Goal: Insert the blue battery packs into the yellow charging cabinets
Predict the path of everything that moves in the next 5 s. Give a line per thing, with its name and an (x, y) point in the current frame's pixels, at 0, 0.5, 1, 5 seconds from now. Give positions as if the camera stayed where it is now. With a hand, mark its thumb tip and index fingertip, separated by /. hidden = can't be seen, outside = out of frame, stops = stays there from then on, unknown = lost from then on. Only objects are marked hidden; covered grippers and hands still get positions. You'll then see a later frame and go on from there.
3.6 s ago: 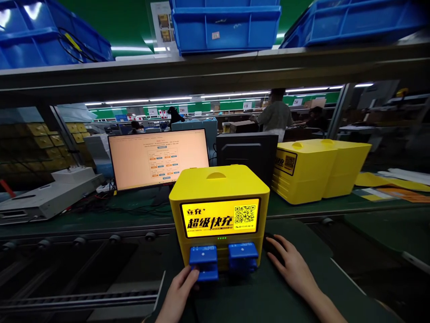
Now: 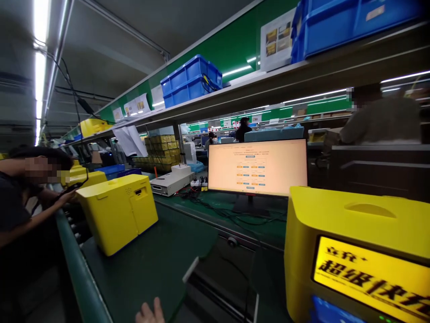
yellow charging cabinet: hidden (157, 237) hidden (203, 220)
green conveyor pallet: hidden (180, 296) hidden (161, 292)

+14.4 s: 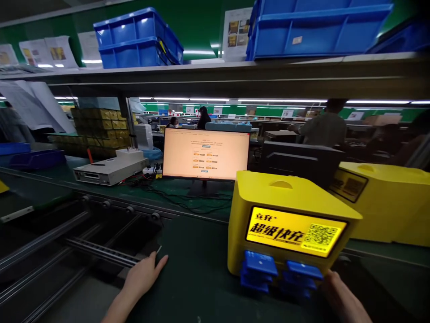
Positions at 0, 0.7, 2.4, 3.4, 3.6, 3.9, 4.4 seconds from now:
yellow charging cabinet: (288, 231) (276, 229) (258, 224) (258, 223) (259, 224) (262, 226) (266, 227)
green conveyor pallet: (225, 283) (282, 301) (273, 298) stops
black computer mouse: hidden hidden (323, 246) (332, 280) stops
left hand: (167, 257)/(160, 257) (213, 269)/(204, 248) (240, 261)/(216, 237) (231, 259)/(215, 239) (231, 259)/(215, 239) (232, 260)/(217, 239) (233, 262)/(217, 239)
right hand: (334, 274)/(323, 268) (317, 271)/(299, 265) (315, 244)/(326, 239) (302, 290)/(293, 263) (301, 289)/(293, 264) (302, 289)/(295, 266) (302, 288)/(295, 267)

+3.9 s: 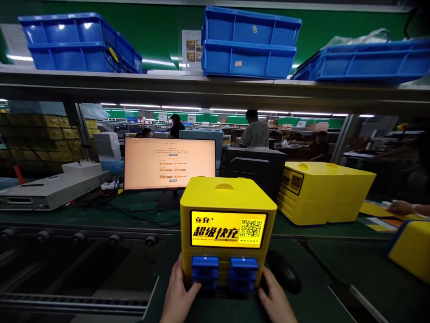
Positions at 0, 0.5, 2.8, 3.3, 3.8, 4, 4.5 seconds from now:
yellow charging cabinet: (226, 231) (230, 231) (236, 232) (235, 233) stops

